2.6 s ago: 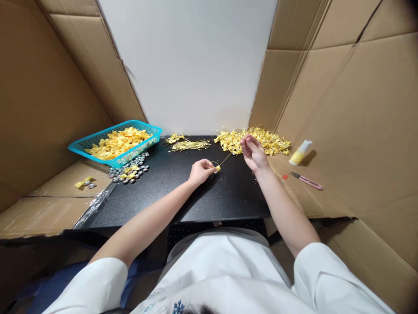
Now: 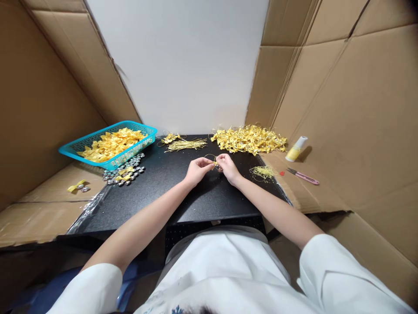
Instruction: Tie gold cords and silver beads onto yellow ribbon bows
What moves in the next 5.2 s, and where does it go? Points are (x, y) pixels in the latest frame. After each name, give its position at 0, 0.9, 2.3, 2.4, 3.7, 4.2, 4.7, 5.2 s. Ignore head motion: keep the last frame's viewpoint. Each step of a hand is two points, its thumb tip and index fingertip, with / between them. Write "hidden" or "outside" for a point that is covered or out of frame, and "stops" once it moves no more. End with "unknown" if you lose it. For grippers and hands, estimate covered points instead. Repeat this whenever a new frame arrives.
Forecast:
gold cord: (211, 156) (212, 159) (227, 161) (228, 160) (207, 155) stops
right hand: (216, 157)/(218, 160) (212, 160)/(215, 163) (238, 144)/(239, 146) (241, 144)/(241, 146) (215, 164)/(216, 167) (214, 164)/(215, 166) stops

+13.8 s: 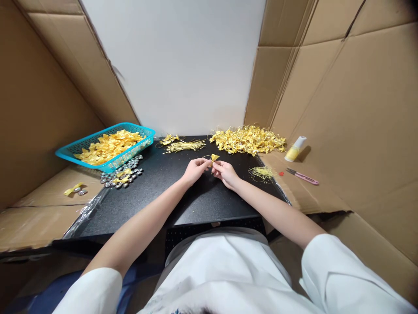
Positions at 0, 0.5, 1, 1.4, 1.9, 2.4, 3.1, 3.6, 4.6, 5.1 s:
yellow ribbon bow: (214, 159) (213, 159) (213, 160) (212, 162) (211, 161) (211, 163) (213, 165) (213, 164) (206, 164) (205, 165)
gold cord: (208, 156) (208, 159) (208, 159) (208, 162) (212, 167) (211, 169) (219, 156) (220, 159) (216, 165) (220, 160)
left hand: (213, 161)/(212, 165) (213, 164)/(211, 164) (213, 165)/(210, 168) (210, 165)/(208, 169) (212, 164)/(208, 168) (213, 164)/(209, 168) (211, 168)/(210, 169) (211, 168)/(211, 169) (203, 167)/(203, 169) (203, 168)/(202, 170)
right hand: (210, 162)/(213, 165) (209, 163)/(211, 165) (212, 163)/(213, 165) (211, 164)/(210, 163) (214, 159)/(213, 162) (213, 156)/(216, 157) (229, 145)/(233, 143) (237, 138)/(240, 137) (223, 164)/(225, 158) (229, 149)/(234, 147)

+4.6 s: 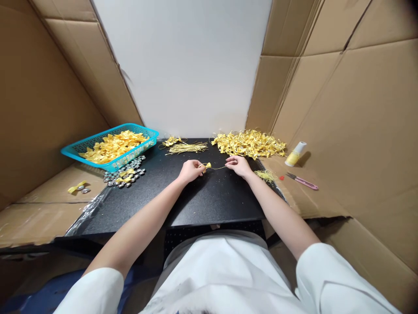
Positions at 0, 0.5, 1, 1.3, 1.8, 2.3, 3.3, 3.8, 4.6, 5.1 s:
yellow ribbon bow: (208, 167) (207, 168) (209, 174) (211, 176) (204, 171) (216, 178) (211, 173) (213, 174) (212, 177) (216, 178)
gold cord: (217, 167) (221, 162) (220, 164) (219, 168) (209, 159) (215, 168) (211, 164) (213, 167) (212, 168) (214, 170)
left hand: (205, 169)/(204, 171) (205, 170)/(204, 172) (209, 170)/(205, 174) (208, 164)/(206, 159) (203, 151)/(203, 160) (219, 169)/(219, 171) (209, 165)/(214, 170) (215, 168)/(217, 177) (217, 171)/(216, 180) (217, 173)/(216, 178)
right hand: (224, 167)/(226, 161) (231, 152)/(236, 150) (230, 149)/(233, 145) (224, 154)/(226, 148) (216, 162)/(221, 158) (214, 162)/(220, 157) (213, 163)/(209, 161) (211, 165)/(212, 165) (211, 168)/(213, 166) (210, 169)/(212, 170)

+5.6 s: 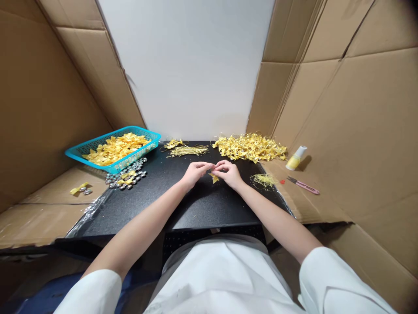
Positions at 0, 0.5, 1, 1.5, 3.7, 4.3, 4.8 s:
gold cord: (214, 170) (214, 173) (217, 169) (217, 167) (228, 167) (219, 169) (219, 169)
left hand: (213, 166)/(214, 167) (212, 171)/(212, 173) (211, 172)/(212, 172) (212, 168)/(212, 167) (220, 171)/(219, 169) stops
right hand: (211, 171)/(213, 172) (214, 168)/(216, 167) (218, 163)/(220, 163) (218, 162)/(220, 162) (235, 156)/(237, 156) (217, 170)/(217, 173) (218, 168)/(218, 172)

